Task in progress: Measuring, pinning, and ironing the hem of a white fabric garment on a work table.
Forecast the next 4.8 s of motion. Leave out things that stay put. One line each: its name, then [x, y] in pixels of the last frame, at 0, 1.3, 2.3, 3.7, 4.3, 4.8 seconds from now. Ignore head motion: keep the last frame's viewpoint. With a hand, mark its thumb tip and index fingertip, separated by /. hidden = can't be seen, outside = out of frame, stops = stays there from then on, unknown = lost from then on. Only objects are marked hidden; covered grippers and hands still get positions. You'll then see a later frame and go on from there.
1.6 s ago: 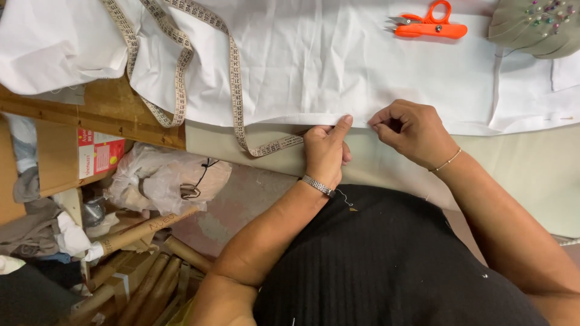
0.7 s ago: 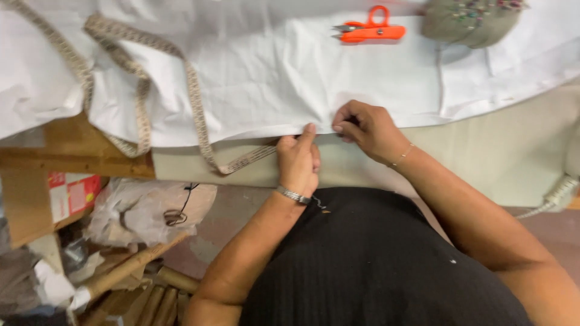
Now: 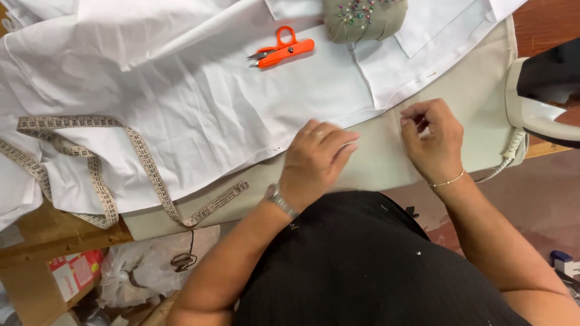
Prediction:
white fabric garment: [208, 91] [224, 74] stops
left hand: [354, 144]/[355, 136] [384, 113]/[377, 113] [371, 107]/[381, 97] [375, 94]/[392, 88] [381, 98]/[389, 89] [380, 99]/[391, 83]
right hand: [404, 120]/[404, 114] [395, 115]/[402, 107] [383, 114]/[390, 112] [467, 47]/[500, 38] [440, 73]/[440, 74] [391, 107]/[398, 101]

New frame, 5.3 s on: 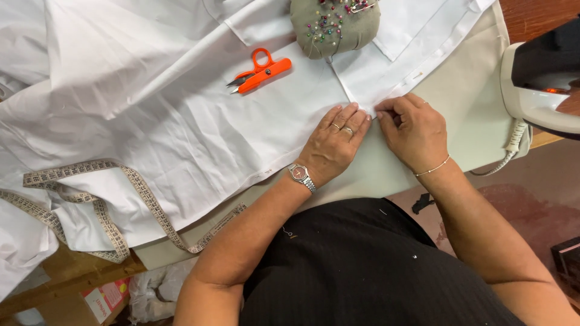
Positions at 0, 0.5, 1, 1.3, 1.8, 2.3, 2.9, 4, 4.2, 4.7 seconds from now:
sewing pin with dark head: hidden hidden hidden hidden hidden hidden [336, 47] [369, 117] stops
left hand: [360, 130]/[368, 121] [358, 139]/[368, 125] [358, 139]/[367, 125] [354, 144]/[363, 130] [360, 152]/[372, 132] [366, 154]/[373, 136] [361, 146]/[370, 137] [364, 139]/[369, 137] [364, 139]/[368, 137] [353, 138]/[355, 133]
right hand: [382, 114]/[384, 110] [387, 107]/[392, 101] [379, 114]/[379, 107] [375, 116]/[381, 106] [375, 117]/[383, 108] [381, 103]/[385, 93] [346, 39]/[350, 41] [375, 115]/[380, 112] [378, 112]/[382, 111] [375, 119]/[380, 114]

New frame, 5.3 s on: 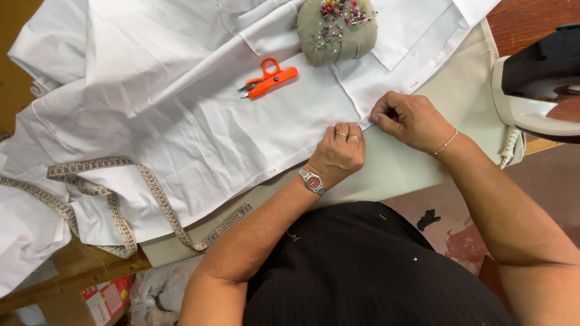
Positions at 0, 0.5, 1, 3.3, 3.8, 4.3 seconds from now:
white fabric garment: [212, 113] [212, 114] [216, 114] [238, 84] stops
beige measuring tape: [111, 197] [111, 197] [111, 197] [84, 202] outside [12, 194]
green pincushion: [337, 29] [337, 29] [337, 29] [337, 29] [321, 35] hidden
left hand: [355, 129]/[354, 127] [356, 123]/[355, 124] [356, 121]/[354, 129] [80, 255]/[77, 243] outside outside

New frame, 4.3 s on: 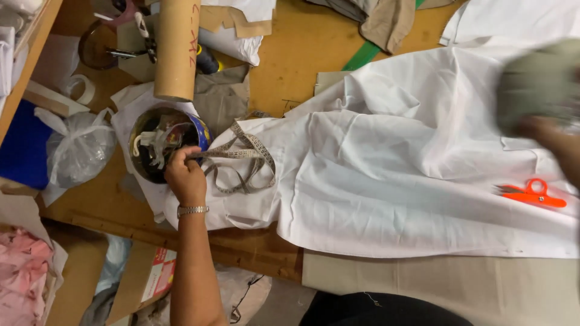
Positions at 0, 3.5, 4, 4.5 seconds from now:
white fabric garment: [417, 158] [429, 195] [440, 199] [448, 218]
beige measuring tape: [237, 158] [266, 170] stops
left hand: [185, 167]/[198, 153] [320, 229]/[327, 223] [324, 237]/[335, 231] [325, 262]/[345, 249]

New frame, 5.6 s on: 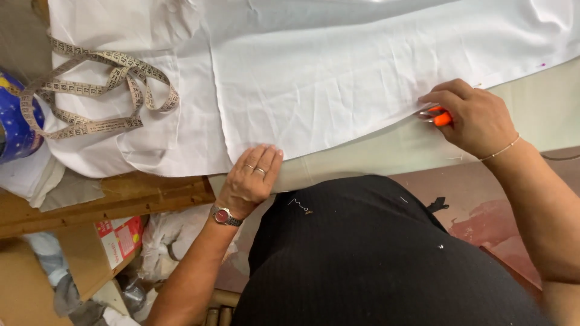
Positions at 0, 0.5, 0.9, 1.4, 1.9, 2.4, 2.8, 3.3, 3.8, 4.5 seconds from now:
white fabric garment: [317, 72] [315, 59] [319, 53] [313, 55] [309, 57] [309, 46] [316, 44] [309, 48] [302, 50] [301, 62]
orange thread snips: [440, 116] [441, 97] [438, 100] [439, 100] [441, 102] [437, 28] [450, 32] stops
left hand: [273, 154]/[279, 152] [268, 135]/[247, 144] [383, 164]/[398, 124] [372, 162]/[381, 123] [360, 166]/[362, 122] [359, 165]/[362, 121] [360, 167]/[366, 122] [363, 163]/[366, 121] [359, 159]/[364, 121] [356, 163]/[363, 123]
right hand: [448, 115]/[427, 102] [424, 100]/[436, 99] [423, 103]/[437, 98] [431, 101]/[439, 99] [431, 103]/[439, 95] [452, 48]/[442, 26] [415, 142]/[435, 100] outside outside [378, 164]/[393, 113]

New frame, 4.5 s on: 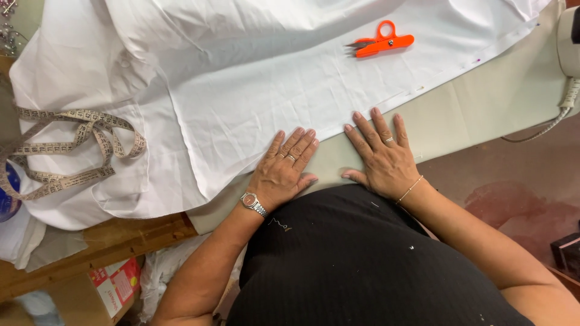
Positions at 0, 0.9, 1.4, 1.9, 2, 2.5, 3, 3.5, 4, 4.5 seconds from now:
white fabric garment: [258, 81] [258, 81] [258, 81] [258, 81] [258, 81] [258, 81] [260, 100] [267, 100] [264, 102] [263, 103]
purple and white steam iron: [571, 41] [445, 110] [392, 139] [413, 129] [416, 135] [396, 140] [393, 141] [418, 134] [384, 142] [352, 148]
left hand: [320, 178]/[318, 141] [319, 178]/[316, 142] [312, 175]/[310, 145] [298, 183]/[291, 154] [298, 183]/[290, 153] [294, 189]/[286, 154] [272, 187]/[258, 163] [240, 171]/[228, 180] [244, 174]/[226, 183] [245, 175]/[222, 182]

